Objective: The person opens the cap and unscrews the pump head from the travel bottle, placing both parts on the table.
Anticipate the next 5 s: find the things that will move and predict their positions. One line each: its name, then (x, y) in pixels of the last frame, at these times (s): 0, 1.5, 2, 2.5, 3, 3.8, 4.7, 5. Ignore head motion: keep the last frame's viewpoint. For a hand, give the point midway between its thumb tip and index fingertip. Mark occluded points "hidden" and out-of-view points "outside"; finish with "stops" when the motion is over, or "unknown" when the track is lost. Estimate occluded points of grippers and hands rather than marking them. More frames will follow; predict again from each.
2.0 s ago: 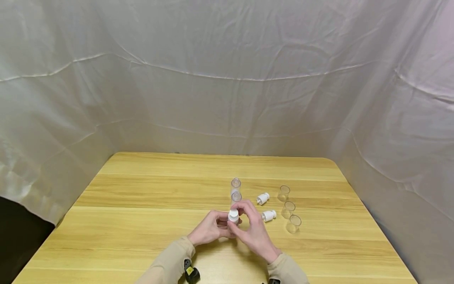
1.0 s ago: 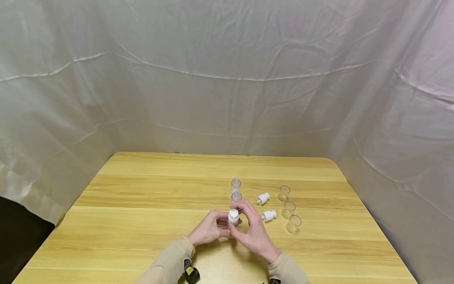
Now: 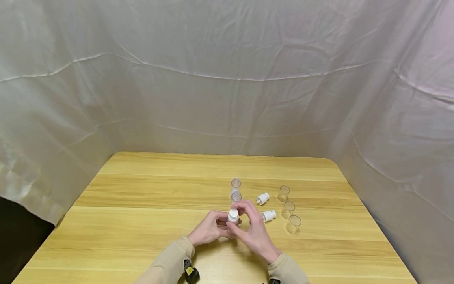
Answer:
white pump head: (233, 216) (233, 216) (233, 216) (233, 215) (234, 215) (237, 213) (251, 213) (255, 214)
right hand: (230, 216) (231, 217) (232, 218) (231, 217) (232, 216) (237, 212) (253, 212) (257, 213)

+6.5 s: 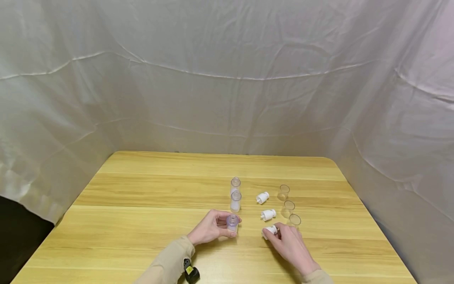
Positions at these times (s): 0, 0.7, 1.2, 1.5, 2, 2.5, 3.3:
right hand: (269, 234) (270, 234) (271, 233) (271, 234) (270, 233) (269, 226) (271, 224)

